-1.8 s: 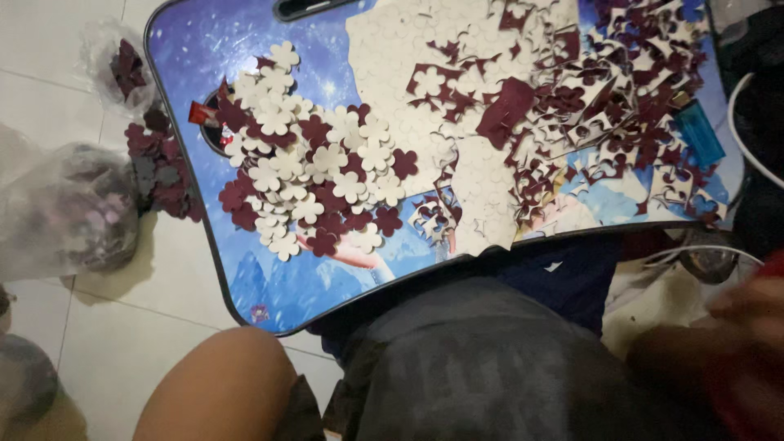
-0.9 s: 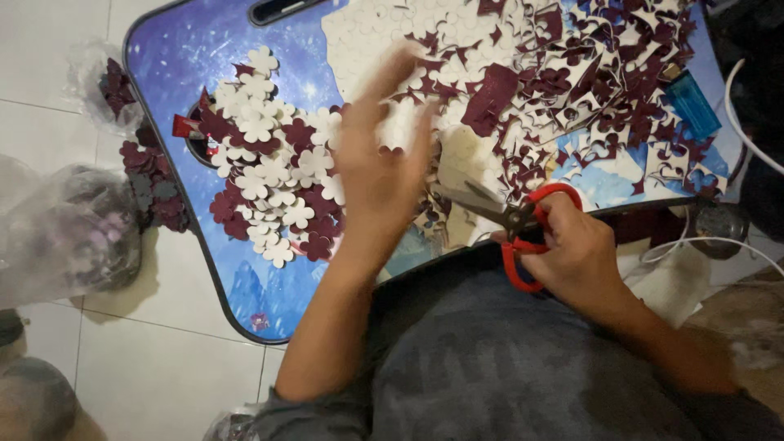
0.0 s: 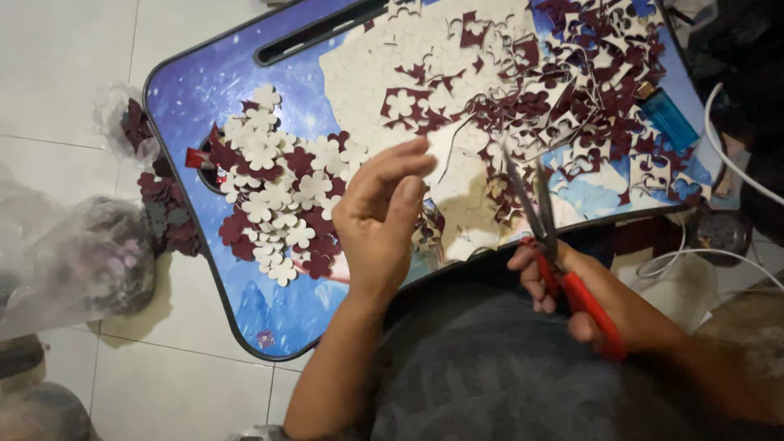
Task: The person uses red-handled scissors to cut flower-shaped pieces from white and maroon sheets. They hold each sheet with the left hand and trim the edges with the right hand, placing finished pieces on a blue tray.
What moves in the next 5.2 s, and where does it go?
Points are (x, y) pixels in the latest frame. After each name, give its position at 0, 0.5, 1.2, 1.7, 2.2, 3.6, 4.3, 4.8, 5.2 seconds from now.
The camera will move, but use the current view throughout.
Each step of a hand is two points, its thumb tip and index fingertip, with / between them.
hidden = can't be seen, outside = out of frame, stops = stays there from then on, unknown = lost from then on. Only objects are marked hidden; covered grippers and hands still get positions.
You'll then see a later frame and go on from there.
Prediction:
red-handled scissors: (551, 255) (511, 260) (514, 253) (517, 260) (514, 252) (524, 254) (521, 254) (528, 257) (528, 256)
small white and maroon sheet piece: (443, 162) (464, 192) (468, 212) (468, 220) (465, 211) (486, 216) (478, 214) (489, 223) (490, 224)
left hand: (427, 168)/(426, 150) (460, 228)/(447, 201) (468, 234)/(464, 208) (465, 231)/(465, 206) (465, 219)/(460, 190) (488, 223)/(466, 202) (484, 226)/(466, 201) (493, 235)/(477, 209) (494, 235)/(482, 209)
right hand: (566, 302)/(517, 266) (523, 346)/(488, 271) (533, 342)/(498, 279) (535, 338)/(524, 298) (516, 309)/(525, 294) (530, 307)/(499, 265) (526, 306)/(510, 280) (537, 316)/(503, 263) (551, 313)/(508, 275)

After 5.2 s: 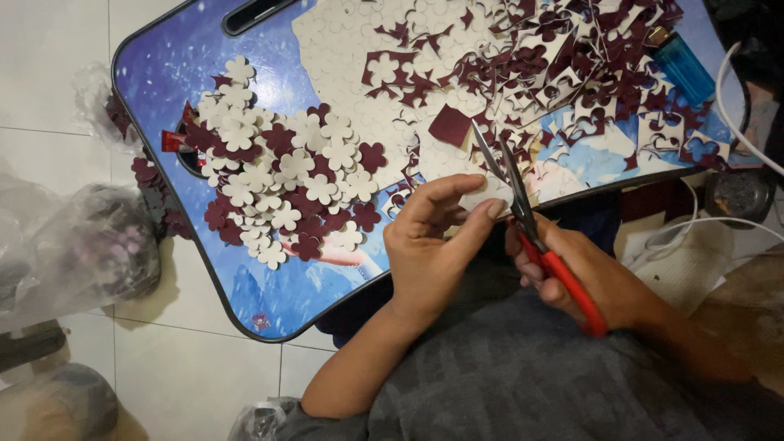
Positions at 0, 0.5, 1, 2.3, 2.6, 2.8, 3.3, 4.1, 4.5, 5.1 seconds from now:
small white and maroon sheet piece: (488, 196) (478, 189) (483, 184) (472, 192) (480, 189) (490, 195) (499, 199) (501, 197) (504, 208) (500, 215)
left hand: (491, 208)/(477, 181) (477, 200)/(468, 163) (485, 201)/(457, 157) (469, 199)/(445, 151) (475, 199)/(444, 150) (486, 205)/(473, 180) (494, 207)/(487, 195) (496, 206)/(489, 194) (496, 206)/(490, 187) (492, 214)/(486, 189)
right hand: (550, 288)/(508, 247) (551, 290)/(518, 263) (544, 283)/(512, 253) (540, 301)/(531, 270) (549, 300)/(522, 260) (553, 289)/(518, 260) (558, 288)/(514, 261) (551, 293)/(523, 260) (547, 291)/(510, 241) (565, 290)/(511, 255)

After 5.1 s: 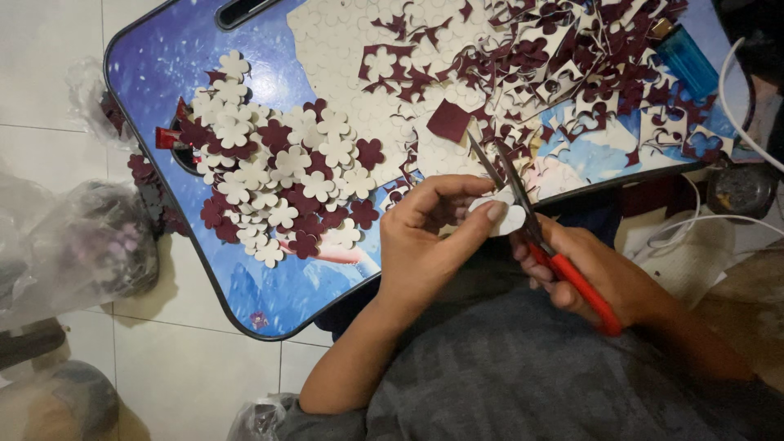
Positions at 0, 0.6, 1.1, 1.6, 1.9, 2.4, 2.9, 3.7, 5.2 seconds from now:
small white and maroon sheet piece: (500, 212) (485, 209) (479, 191) (486, 201) (484, 196) (474, 188) (475, 183) (488, 193) (503, 195)
left hand: (492, 210)/(486, 186) (475, 203)/(465, 176) (481, 194)/(452, 148) (498, 209)/(473, 157) (492, 209)/(463, 152) (477, 202)/(443, 145) (472, 196)/(434, 145) (485, 205)/(452, 149) (493, 204)/(480, 185)
right hand: (565, 288)/(511, 251) (549, 289)/(534, 269) (542, 292)/(530, 260) (554, 289)/(505, 236) (547, 287)/(521, 259) (561, 296)/(535, 267) (545, 292)/(523, 260) (548, 298)/(515, 255) (570, 283)/(514, 253)

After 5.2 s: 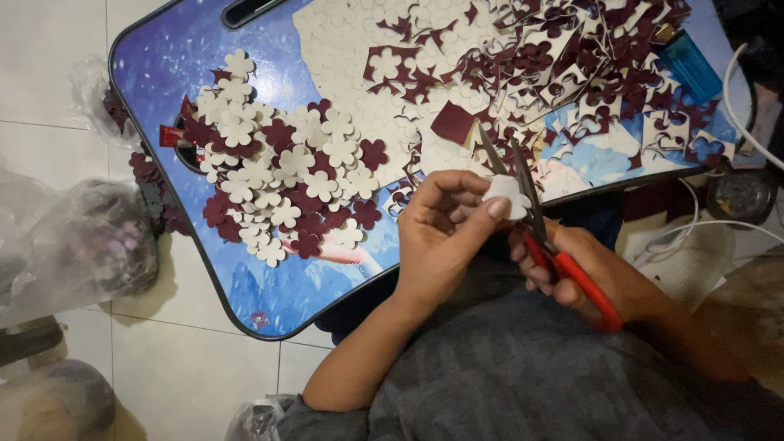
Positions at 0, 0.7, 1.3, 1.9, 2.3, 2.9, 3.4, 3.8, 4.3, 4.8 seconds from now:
red-handled scissors: (537, 224) (534, 225) (535, 230) (529, 230) (527, 235) (526, 227) (529, 223) (528, 226) (526, 231) (525, 237)
small white and maroon sheet piece: (505, 197) (505, 197) (507, 213) (496, 216) (485, 219) (475, 196) (490, 205) (482, 199) (473, 195) (465, 195)
left hand: (495, 206)/(482, 187) (490, 201)/(478, 188) (498, 213)/(480, 185) (487, 217)/(467, 176) (473, 213)/(455, 181) (478, 206)/(441, 163) (498, 216)/(465, 161) (487, 212)/(452, 154) (472, 207)/(437, 155) (462, 199)/(428, 151)
right hand: (572, 286)/(515, 256) (561, 285)/(523, 256) (565, 290)/(496, 225) (560, 293)/(526, 270) (568, 300)/(537, 276) (544, 297)/(533, 268) (553, 294)/(516, 252) (538, 295)/(533, 265) (563, 303)/(542, 275) (558, 307)/(544, 276)

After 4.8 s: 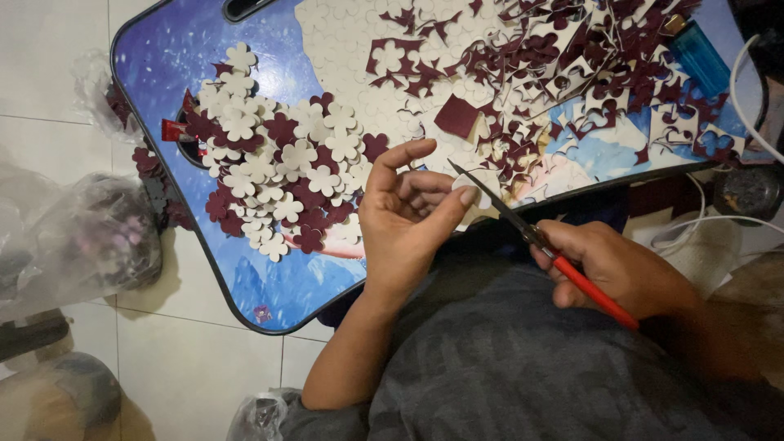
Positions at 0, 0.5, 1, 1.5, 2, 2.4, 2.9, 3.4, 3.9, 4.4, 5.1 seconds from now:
red-handled scissors: (529, 233) (532, 217) (532, 222) (531, 217) (534, 222) (532, 220) (529, 220) (533, 214) (525, 221) stops
small white and maroon sheet piece: (468, 190) (497, 191) (507, 195) (502, 193) (506, 203) (497, 203) (486, 202) (459, 175) (483, 199) (485, 200) (480, 195)
left hand: (466, 194)/(431, 146) (489, 203)/(463, 162) (506, 209)/(490, 180) (499, 195)/(484, 171) (505, 204)/(492, 178) (494, 203)/(483, 179) (480, 201)/(476, 179) (465, 185)/(452, 135) (488, 213)/(462, 152) (491, 214)/(467, 156) (482, 209)/(455, 149)
right hand: (561, 304)/(547, 272) (561, 285)/(520, 253) (565, 279)/(517, 252) (552, 282)/(516, 247) (565, 281)/(509, 240) (567, 286)/(528, 260) (550, 286)/(537, 261) (537, 278)/(527, 247) (534, 293)/(514, 248) (537, 294)/(518, 248) (550, 297)/(536, 264)

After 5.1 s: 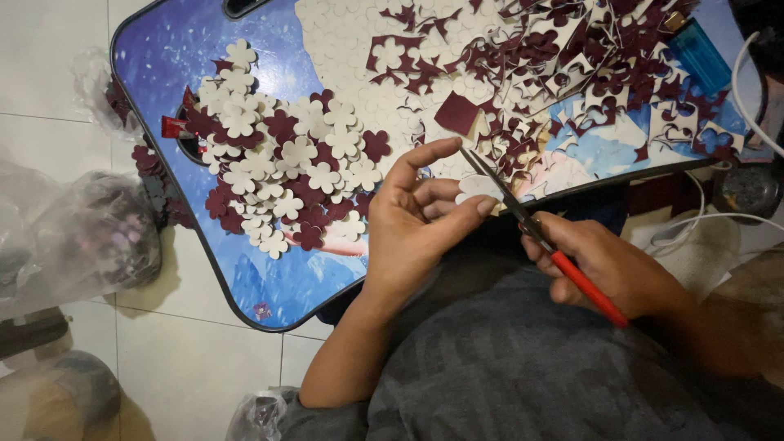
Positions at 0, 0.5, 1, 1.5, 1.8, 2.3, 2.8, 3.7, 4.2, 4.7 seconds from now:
small white and maroon sheet piece: (480, 192) (475, 181) (486, 195) (475, 193) (469, 190) (503, 191) (502, 190) (510, 203) (497, 204) (483, 202)
left hand: (482, 206)/(455, 146) (470, 192)/(430, 139) (482, 204)/(442, 140) (467, 199)/(422, 133) (468, 196)/(423, 130) (503, 206)/(484, 173) (504, 205)/(492, 184) (508, 206)/(499, 182) (490, 207)/(478, 174) (473, 203)/(459, 165)
right hand: (549, 294)/(535, 261) (541, 295)/(529, 257) (538, 292)/(524, 256) (554, 302)/(540, 266) (544, 299)/(539, 266) (568, 286)/(502, 240) (558, 283)/(504, 243) (568, 282)/(500, 218) (562, 283)/(523, 259) (561, 291)/(534, 263)

